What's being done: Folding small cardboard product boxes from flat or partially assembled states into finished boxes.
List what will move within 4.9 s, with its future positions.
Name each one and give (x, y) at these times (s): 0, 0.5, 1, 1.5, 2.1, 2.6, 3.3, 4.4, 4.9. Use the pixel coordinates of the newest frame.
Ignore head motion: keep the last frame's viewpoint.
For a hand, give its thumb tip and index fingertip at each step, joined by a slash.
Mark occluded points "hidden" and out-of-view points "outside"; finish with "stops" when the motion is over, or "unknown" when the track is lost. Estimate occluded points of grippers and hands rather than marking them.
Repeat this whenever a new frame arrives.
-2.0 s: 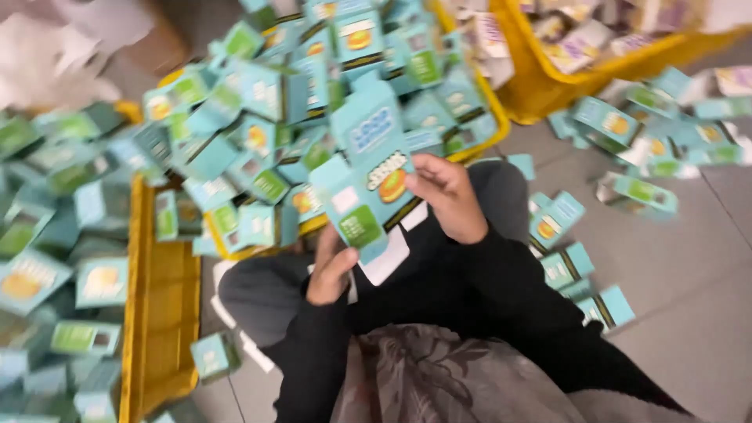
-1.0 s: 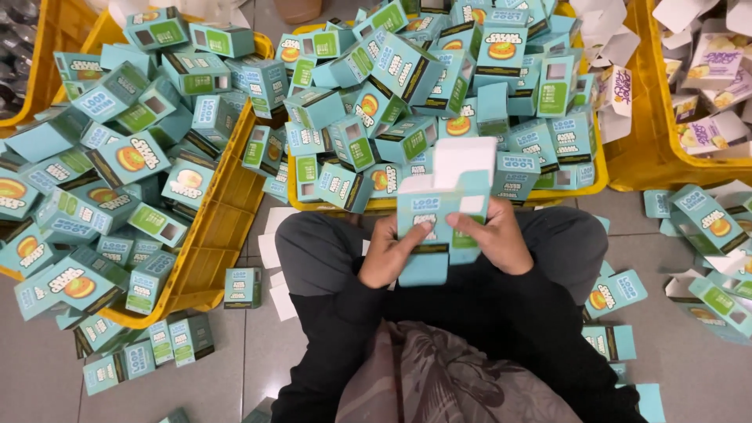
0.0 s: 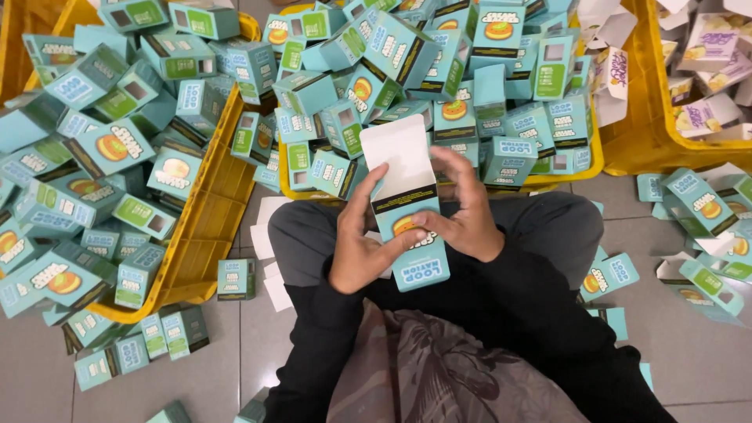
teal cream cracker box: (407, 214) (392, 234) (378, 218) (374, 221) (367, 221) (370, 224) (366, 221) (415, 232) (433, 233)
white card insert: (273, 210) (273, 210) (273, 210) (273, 210) (273, 210) (273, 210) (273, 210) (277, 212) (234, 235)
left hand: (430, 236)/(386, 163) (401, 235)/(376, 201) (409, 242)/(337, 183) (404, 244)/(316, 196) (400, 240)/(304, 193) (403, 245)/(334, 188) (398, 239)/(327, 191) (291, 233)/(250, 225) (235, 234)/(188, 220)
right hand: (408, 220)/(433, 150) (392, 210)/(411, 213) (378, 195)/(391, 175) (379, 187)/(373, 180) (377, 202)/(367, 189) (374, 220)/(365, 192) (368, 210)/(361, 175) (415, 207)/(412, 181) (442, 202)/(437, 177)

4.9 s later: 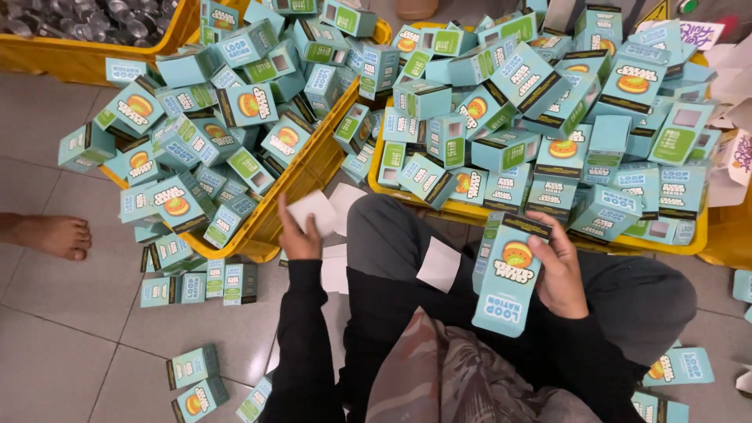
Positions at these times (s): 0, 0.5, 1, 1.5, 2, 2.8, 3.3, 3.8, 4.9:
teal cream cracker box: (510, 266) (501, 304) (470, 271) (499, 289) (502, 299) (505, 291) (459, 239) (415, 201) (433, 224)
white card insert: (313, 214) (485, 250) (509, 247) (503, 237) hidden hidden (518, 255) (584, 268) (488, 308)
left hand: (312, 214)/(280, 189) (489, 336)/(487, 260) (470, 305)/(472, 276) (505, 329)/(490, 282) (495, 334)/(504, 299) (503, 325)/(510, 297) (466, 269)/(461, 244) (436, 227)/(406, 196) (452, 242)/(430, 200)
right hand: (529, 238)/(528, 213) (497, 274)/(491, 249) (504, 270)/(507, 254) (528, 270)/(526, 267) (521, 272)/(529, 238) (521, 280)/(512, 264) (507, 260)/(513, 239) (585, 283)/(580, 250) (464, 307)/(470, 266)

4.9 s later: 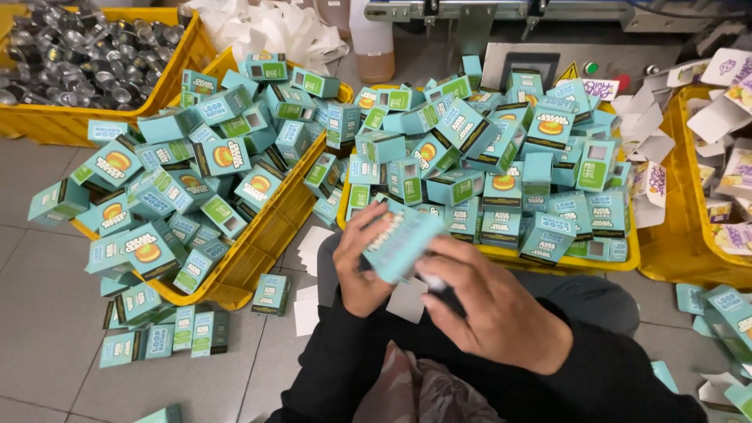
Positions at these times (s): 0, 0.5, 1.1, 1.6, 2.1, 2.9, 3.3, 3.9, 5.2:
teal cream cracker box: (397, 241) (383, 238) (388, 237) (390, 224) (461, 241) (477, 242) (473, 246) (479, 250) (495, 261)
white card insert: (432, 281) (396, 265) hidden hidden hidden hidden hidden hidden hidden
left hand: (415, 257)/(393, 219) (404, 251)/(383, 219) (407, 248)/(384, 216) (417, 245)/(381, 201) (464, 260)/(426, 201) (475, 262)/(428, 205) (492, 281)/(443, 210) (502, 285)/(437, 208) (488, 262)/(476, 229)
right hand: (423, 303)/(424, 262) (420, 263)/(408, 239) (422, 244)/(414, 242) (421, 242)/(392, 223) (472, 253)/(475, 221) (494, 227)/(516, 196) (492, 219)/(493, 219) (483, 246)/(488, 212) (494, 256)/(503, 236)

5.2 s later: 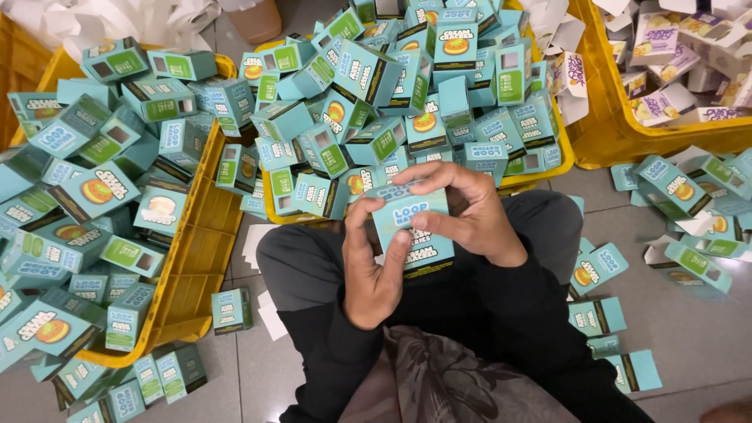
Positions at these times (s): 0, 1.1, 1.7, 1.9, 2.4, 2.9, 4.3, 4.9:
teal cream cracker box: (412, 226) (369, 206) (370, 210) (366, 209) (389, 220) (320, 221) (401, 274) (584, 124)
left hand: (404, 230)/(383, 197) (345, 199)/(347, 188) (342, 195)/(365, 192) (341, 201)/(372, 202) (358, 243)/(357, 209) (362, 249)/(274, 211) (413, 317)/(373, 261) (343, 261)/(310, 230)
right hand: (411, 220)/(414, 194) (378, 203)/(376, 144) (350, 259)/(366, 167) (348, 264)/(367, 165) (413, 229)/(399, 171) (383, 246)/(371, 168) (403, 228)/(404, 231) (562, 163)/(592, 119)

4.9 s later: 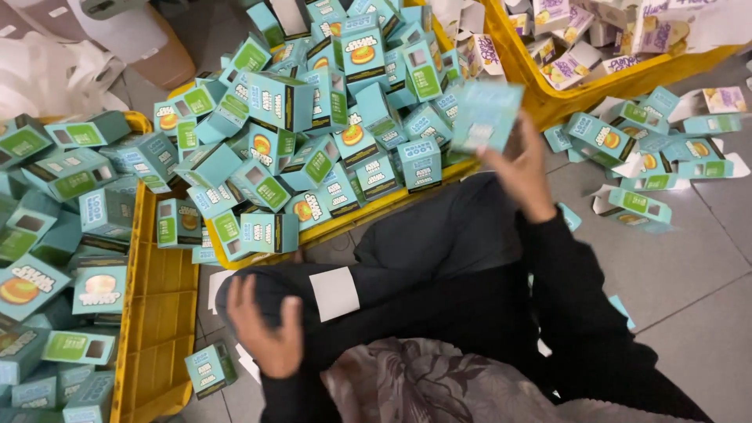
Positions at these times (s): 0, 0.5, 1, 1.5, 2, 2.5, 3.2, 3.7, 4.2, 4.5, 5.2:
teal cream cracker box: (485, 118) (424, 37) (403, 52) stops
teal cream cracker box: (568, 217) (568, 217) (568, 217) (546, 233) (544, 230) (507, 165) (381, 187) (342, 274) (354, 262) (341, 239) (330, 276)
left hand: (294, 300)/(251, 278) (244, 303)/(213, 299) (241, 302)/(211, 299) (240, 294)/(208, 295) (240, 298)/(212, 295) (241, 297)/(225, 297) (269, 283)/(219, 275) (343, 287)/(336, 254) (327, 253)/(348, 243) (356, 279)/(313, 267) (362, 287)/(305, 235)
right hand: (480, 155)/(496, 109) (435, 41)/(448, 23) (506, 103)/(512, 90) (529, 261)/(540, 229) (565, 235)/(562, 227) (532, 179)/(531, 164) (425, 240)/(390, 213) (377, 285)/(365, 275) (386, 246)/(359, 248) (365, 241)/(372, 200) (357, 244)/(346, 226)

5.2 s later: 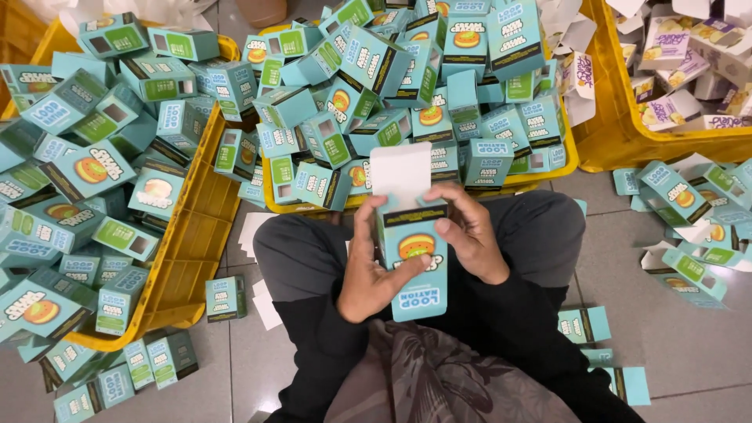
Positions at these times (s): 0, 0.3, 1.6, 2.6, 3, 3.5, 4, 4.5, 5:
teal cream cracker box: (414, 241) (414, 261) (395, 240) (384, 237) (239, 211) (246, 215) (257, 216) (252, 220) (326, 156)
white card insert: (350, 249) (350, 249) (350, 249) (350, 249) (350, 249) (355, 268) (397, 231) (403, 232) (442, 149)
left hand: (429, 263)/(387, 197) (425, 268)/(394, 225) (421, 259)/(347, 197) (414, 254)/(366, 214) (205, 211)/(235, 193) (224, 214)/(255, 196) (228, 206)/(261, 191) (227, 209)/(264, 192) (302, 147)/(321, 139)
right hand: (437, 219)/(426, 200) (430, 233)/(434, 227) (422, 207)/(405, 205) (396, 233)/(390, 219) (373, 250)/(357, 228) (368, 293)/(354, 245) (393, 236)/(398, 218) (404, 227)/(399, 234) (454, 163)/(450, 136)

